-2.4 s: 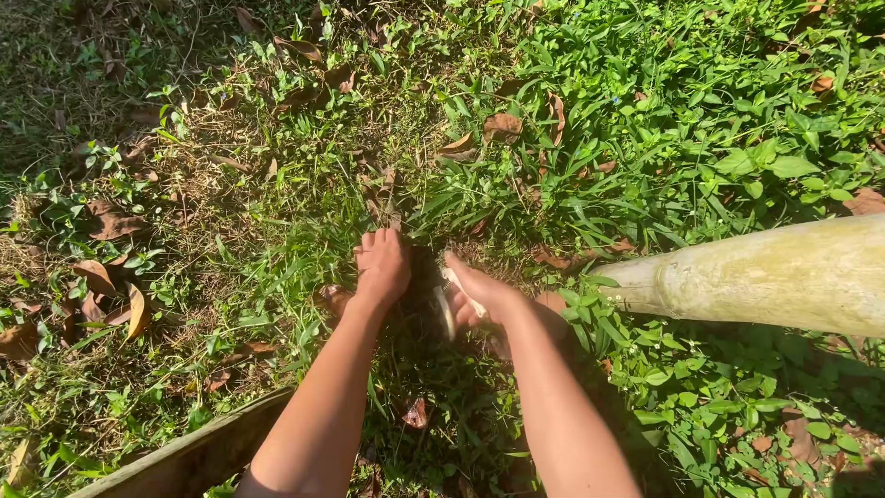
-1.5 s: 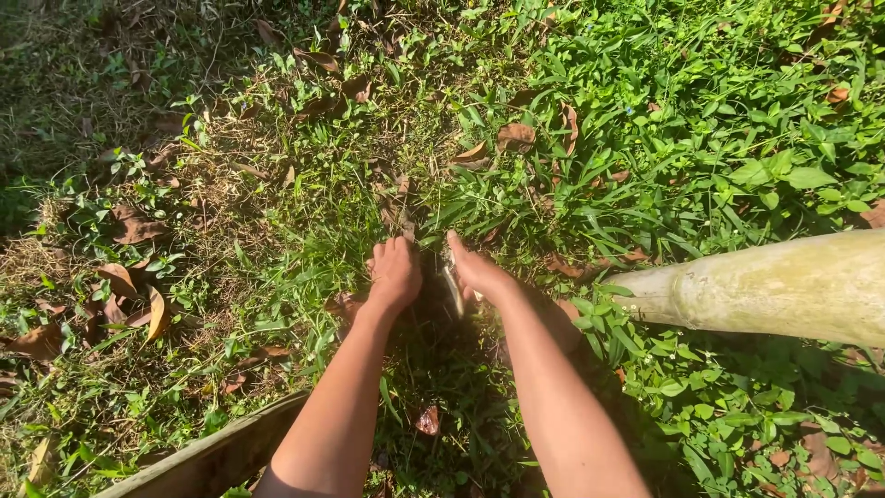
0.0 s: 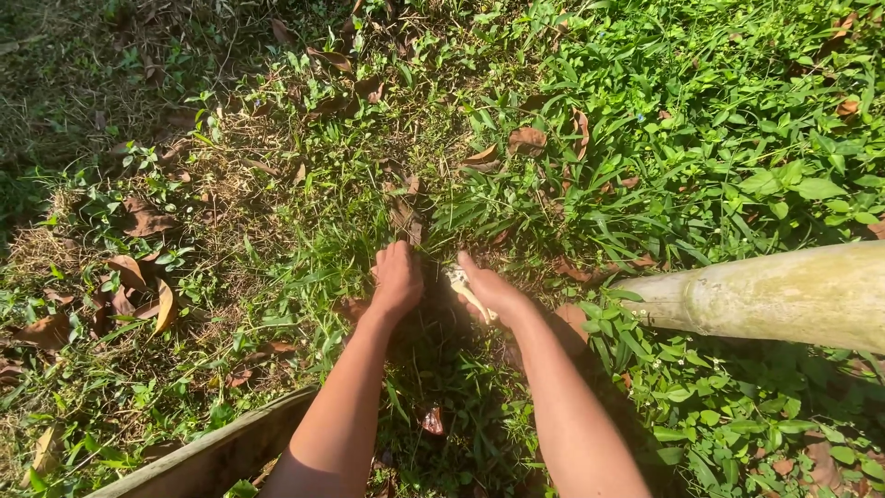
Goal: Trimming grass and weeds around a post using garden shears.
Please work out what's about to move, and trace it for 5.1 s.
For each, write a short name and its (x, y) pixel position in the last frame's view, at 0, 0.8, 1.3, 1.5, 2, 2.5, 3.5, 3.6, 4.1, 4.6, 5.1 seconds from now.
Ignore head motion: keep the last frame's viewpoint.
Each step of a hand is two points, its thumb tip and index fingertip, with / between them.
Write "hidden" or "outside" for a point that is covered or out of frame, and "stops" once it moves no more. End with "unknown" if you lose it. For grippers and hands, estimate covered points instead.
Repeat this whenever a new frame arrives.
garden shears with cream handles: (462, 286) (453, 294) (435, 300) (428, 301) (473, 316) (470, 300) (492, 268) (493, 280) (451, 318) (455, 320) (443, 317)
bunch of grass and weeds: (353, 263) (348, 259) (318, 269) (351, 252) (363, 255) (365, 262) (346, 265) stops
left hand: (416, 259)/(410, 254) (399, 254)/(396, 257) (382, 252)/(367, 231) (426, 240)/(425, 209) (447, 273)/(443, 264) (445, 267)/(439, 266) (415, 264)/(409, 267) (415, 268)/(399, 263) (397, 268)/(392, 278) (392, 278)/(396, 255) (396, 276)/(390, 276)
right hand: (464, 256)/(460, 292) (461, 252)/(450, 304) (428, 272)/(449, 318) (409, 301)/(428, 304) (487, 293)/(488, 315) (471, 253)/(476, 280) (502, 234)/(490, 287) (507, 246)/(485, 299) (450, 281)/(452, 322) (463, 279)/(446, 342) (448, 282)/(439, 317)

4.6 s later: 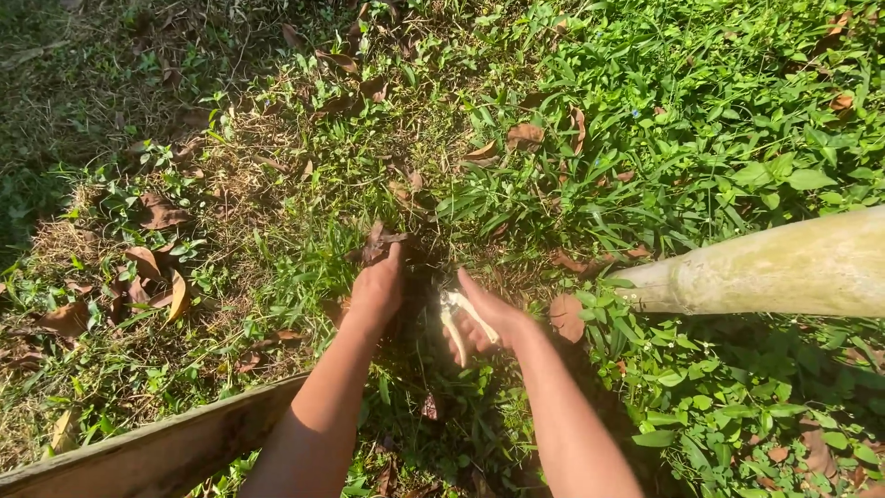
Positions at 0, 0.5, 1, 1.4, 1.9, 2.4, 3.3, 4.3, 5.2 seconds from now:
garden shears with cream handles: (455, 310) (444, 309) (431, 313) (432, 298) (434, 294) (438, 293) (501, 342) (513, 291) (474, 315)
bunch of grass and weeds: (346, 266) (346, 260) (344, 263) (348, 261) (342, 263) (329, 264) (332, 306) (384, 327) (341, 291)
left hand: (394, 271)/(397, 249) (398, 270)/(392, 270) (393, 274)/(387, 271) (400, 274)/(390, 270) (392, 274)/(386, 265) (370, 274)/(364, 265) (383, 319)/(382, 322) (455, 342)/(439, 308) (376, 307)/(364, 280)
right hand: (462, 269)/(448, 332) (448, 274)/(440, 309) (431, 270)/(439, 287) (437, 258)/(445, 272) (437, 251)/(440, 270) (443, 249)/(439, 300) (497, 313)/(503, 366) (524, 264)/(503, 318) (477, 278)/(468, 329)

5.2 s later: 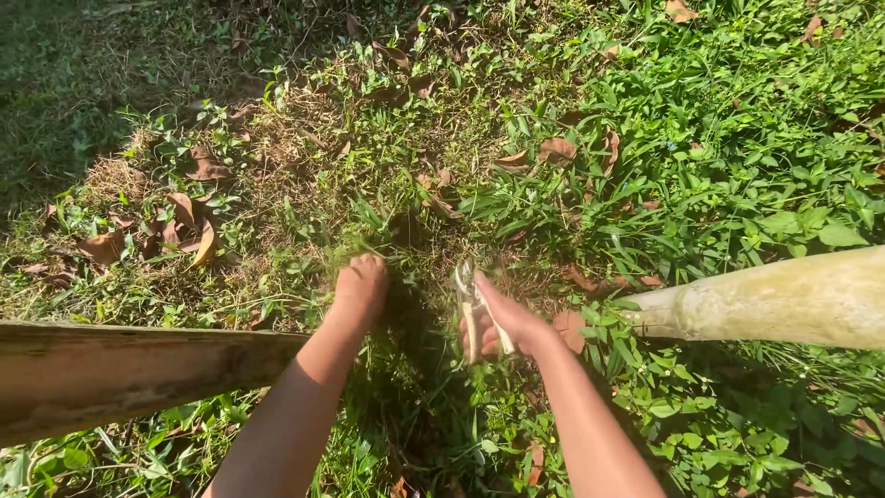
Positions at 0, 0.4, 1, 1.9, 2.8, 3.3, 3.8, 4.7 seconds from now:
garden shears with cream handles: (473, 304) (431, 317) (445, 364) (481, 311) (443, 303) (430, 300) (419, 300) (456, 309)
bunch of grass and weeds: (353, 263) (355, 258) (364, 258) (379, 271) (368, 253) (364, 251) (366, 247) (366, 243)
left hand: (382, 285)/(376, 258) (378, 262)/(371, 268) (393, 293)/(405, 257) (442, 297)/(433, 254) (396, 264)/(395, 263) (392, 269)/(388, 260) (390, 263)/(389, 258) (402, 262)/(411, 235)
right hand: (483, 269)/(465, 318) (431, 283)/(437, 296) (429, 328)/(439, 341) (478, 304)/(466, 324) (430, 280)/(436, 311) (423, 267)/(422, 298) (419, 258)/(425, 276) (456, 273)/(449, 307)

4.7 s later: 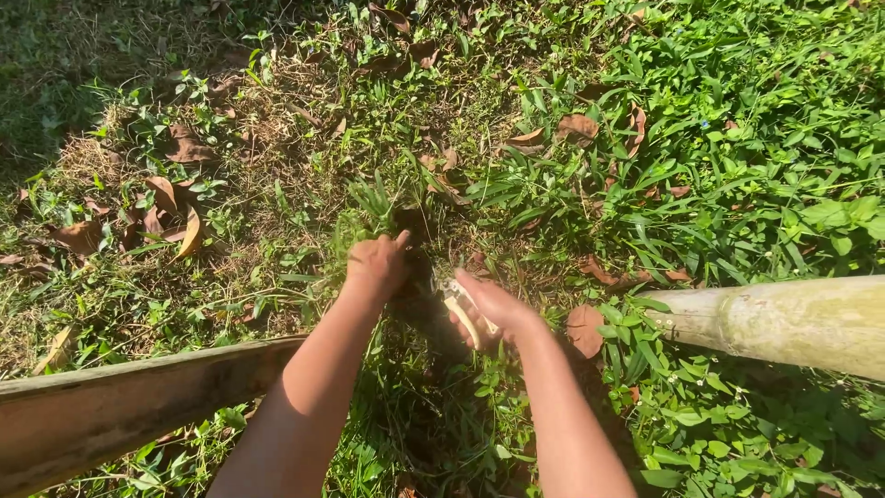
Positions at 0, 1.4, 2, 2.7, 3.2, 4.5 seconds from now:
garden shears with cream handles: (460, 306) (424, 272) (433, 300) (484, 281) (440, 284) (435, 287)
bunch of grass and weeds: (364, 235) (357, 231) (360, 246) (372, 245) (373, 250) (365, 269)
left hand: (403, 254)/(412, 225) (387, 246)/(381, 236) (375, 271)/(367, 273) (416, 266)/(400, 269) (414, 273)/(404, 271) (389, 289)/(380, 293)
right hand: (461, 269)/(453, 303) (423, 234)/(420, 273) (417, 271)/(446, 314) (493, 251)/(476, 299) (438, 243)/(437, 289) (429, 250)/(429, 283)

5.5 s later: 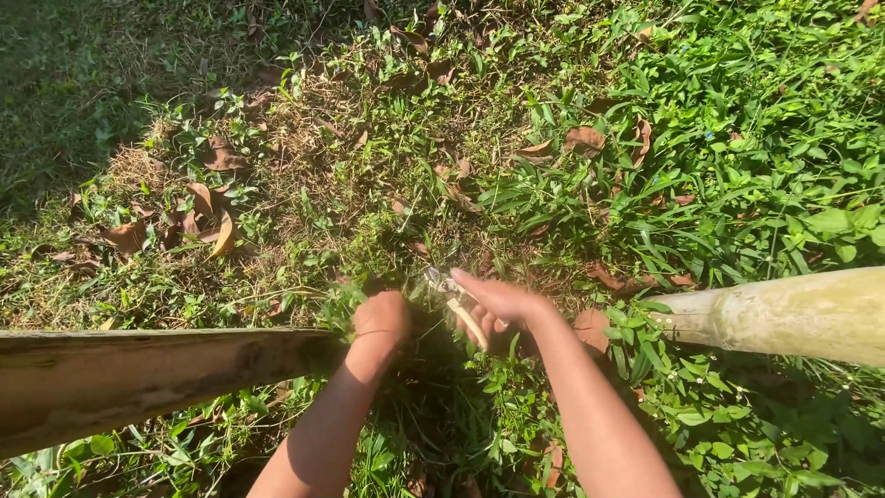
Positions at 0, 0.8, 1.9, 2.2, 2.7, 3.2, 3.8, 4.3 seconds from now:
garden shears with cream handles: (458, 297) (434, 296) (420, 286) (441, 332) (536, 345) (507, 325) (450, 327) (447, 323)
bunch of grass and weeds: (368, 284) (377, 270) (371, 257) (379, 258) (414, 328) (401, 325) (388, 293) (384, 292)
left hand: (415, 311)/(395, 307) (370, 292)/(371, 283) (367, 291)/(361, 273) (371, 283)/(359, 276) (438, 371)/(431, 378) (464, 318)/(438, 296) (401, 302)/(404, 291) (395, 283)/(396, 292)
right hand: (458, 270)/(466, 325) (425, 267)/(433, 309) (413, 254)/(412, 280) (430, 306)/(450, 341) (529, 312)/(543, 368) (519, 303)/(508, 350) (435, 289)/(437, 296) (443, 294)/(444, 305)

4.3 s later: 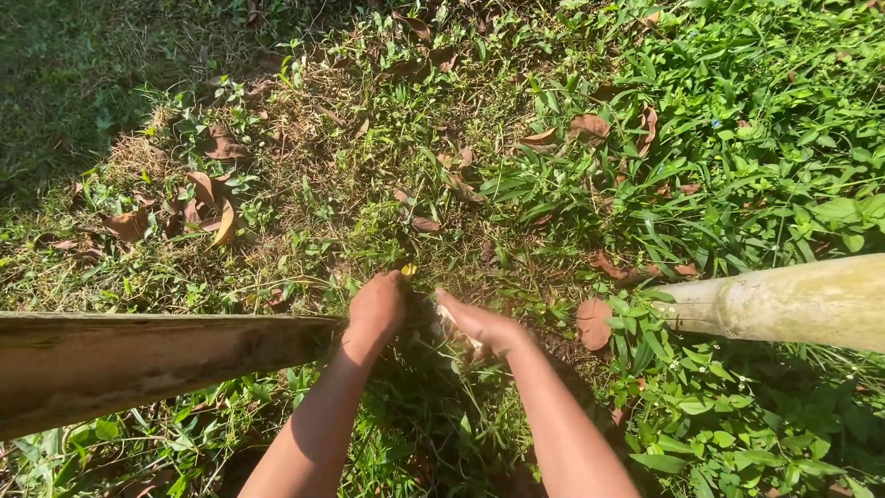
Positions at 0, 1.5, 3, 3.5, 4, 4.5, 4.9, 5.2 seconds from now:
garden shears with cream handles: (448, 320) (498, 315) (459, 317) (412, 291) (550, 297) (574, 404) (639, 383) (826, 495)
bunch of grass and weeds: (383, 288) (417, 290) (376, 277) (378, 275) (470, 349) hidden hidden hidden
left hand: (394, 278)/(396, 287) (440, 293)/(432, 279) (389, 271)/(373, 250) (386, 279)/(384, 274) (496, 313)/(486, 312) (536, 304)/(527, 273) outside (671, 411)/(642, 390)
right hand: (444, 291)/(445, 300) (505, 287)/(497, 337) (468, 285)/(462, 338) (403, 263)/(413, 292) (572, 264)/(539, 308) (558, 392)/(579, 405) (630, 369)/(635, 411) (823, 465)/outside

